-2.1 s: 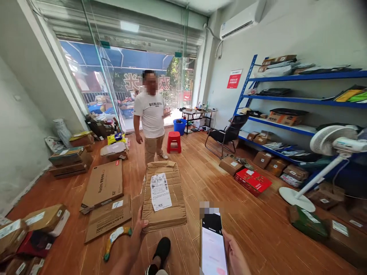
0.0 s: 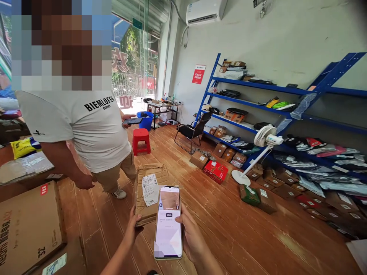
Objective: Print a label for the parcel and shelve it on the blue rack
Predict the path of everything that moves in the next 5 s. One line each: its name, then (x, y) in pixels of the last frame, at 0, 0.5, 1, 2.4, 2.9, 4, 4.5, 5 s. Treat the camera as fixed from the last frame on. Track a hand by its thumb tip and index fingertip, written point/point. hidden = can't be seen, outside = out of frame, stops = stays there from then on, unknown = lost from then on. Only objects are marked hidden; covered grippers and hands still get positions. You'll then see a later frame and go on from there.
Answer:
smartphone with lit screen: (169, 222) (169, 220) (169, 217) (200, 188) (200, 186) (198, 188) (197, 192) (195, 190)
right hand: (175, 218)/(171, 201) (180, 202)/(174, 200) (177, 198)/(172, 201) (206, 193)/(201, 176) (207, 196)/(201, 177) (206, 196)/(200, 178) (203, 179)/(196, 183) (200, 195)/(196, 179)

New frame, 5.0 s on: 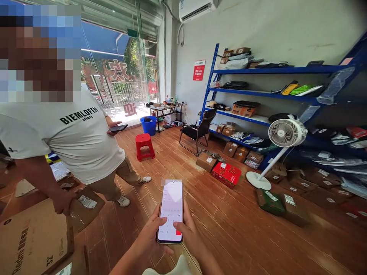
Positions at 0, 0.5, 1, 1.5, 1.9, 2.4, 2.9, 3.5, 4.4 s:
left hand: (167, 215)/(164, 199) (163, 215)/(164, 201) (164, 221)/(165, 201) (165, 214)/(164, 202) (162, 219)/(165, 202) (160, 219)/(162, 202) (162, 221)/(162, 202) (157, 223)/(158, 202) (155, 222)/(155, 201)
right hand: (173, 221)/(176, 196) (168, 226)/(175, 198) (166, 235)/(175, 198) (171, 223)/(175, 199) (168, 230)/(174, 200) (161, 234)/(172, 199) (169, 226)/(174, 200) stops

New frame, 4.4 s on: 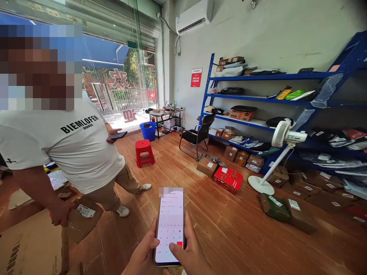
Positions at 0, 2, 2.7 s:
left hand: (159, 236)/(158, 212) (166, 245)/(169, 211) (161, 248)/(167, 211)
right hand: (173, 242)/(178, 206) (182, 212)/(176, 211) (183, 221)/(173, 209)

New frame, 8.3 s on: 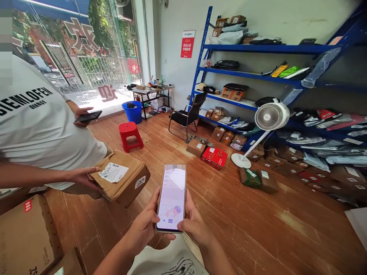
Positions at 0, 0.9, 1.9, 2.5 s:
left hand: (160, 218)/(162, 185) (163, 212)/(160, 188) (163, 203)/(163, 187) (163, 226)/(156, 190)
right hand: (179, 227)/(176, 185) (178, 233)/(174, 190) (170, 220)/(173, 188) (172, 209)/(174, 188)

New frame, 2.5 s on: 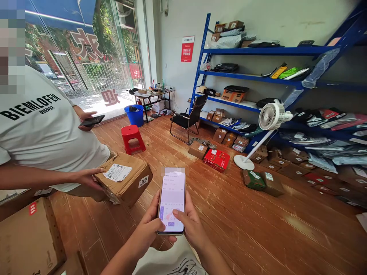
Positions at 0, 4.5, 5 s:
left hand: (165, 226)/(158, 191) (138, 185)/(135, 181) (134, 190)/(132, 185)

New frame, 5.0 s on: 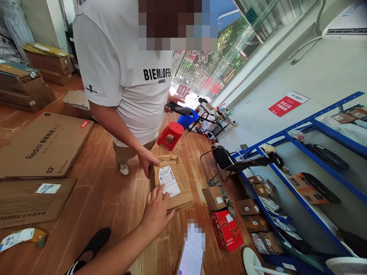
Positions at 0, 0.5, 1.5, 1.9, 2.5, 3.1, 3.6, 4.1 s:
left hand: (170, 208)/(170, 200) (178, 218)/(179, 210) outside/(190, 240) outside/(186, 238) outside/(188, 241) outside/(190, 237) outside/(186, 234) outside/(193, 236)

